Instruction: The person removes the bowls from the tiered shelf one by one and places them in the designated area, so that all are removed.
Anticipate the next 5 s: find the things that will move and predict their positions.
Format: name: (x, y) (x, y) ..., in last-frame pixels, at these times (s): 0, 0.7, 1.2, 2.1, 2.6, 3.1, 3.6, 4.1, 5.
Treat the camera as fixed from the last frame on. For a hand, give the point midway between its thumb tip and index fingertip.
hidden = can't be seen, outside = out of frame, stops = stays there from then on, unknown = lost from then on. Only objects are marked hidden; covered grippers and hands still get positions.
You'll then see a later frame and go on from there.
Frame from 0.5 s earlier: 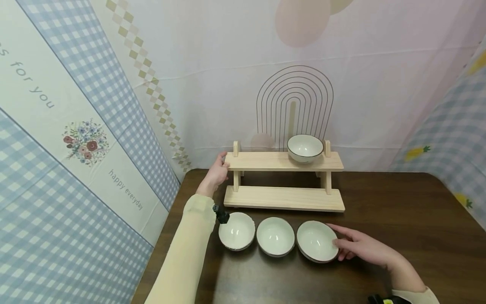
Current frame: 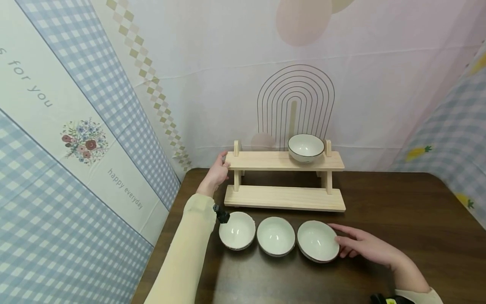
right hand: (335, 230) (342, 222) (354, 172) (344, 155) (336, 145) (324, 144) stops

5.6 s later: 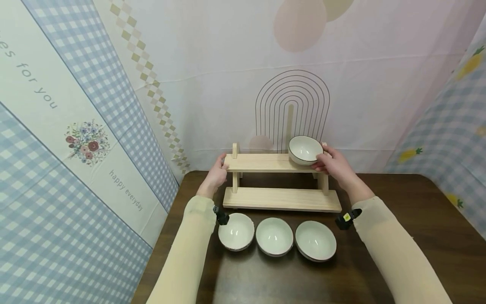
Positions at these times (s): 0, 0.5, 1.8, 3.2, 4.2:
white bowl with dark rim: (305, 150) (309, 155) (325, 168) (355, 217) (359, 245)
right hand: (321, 149) (324, 156) (340, 169) (366, 210) (369, 233)

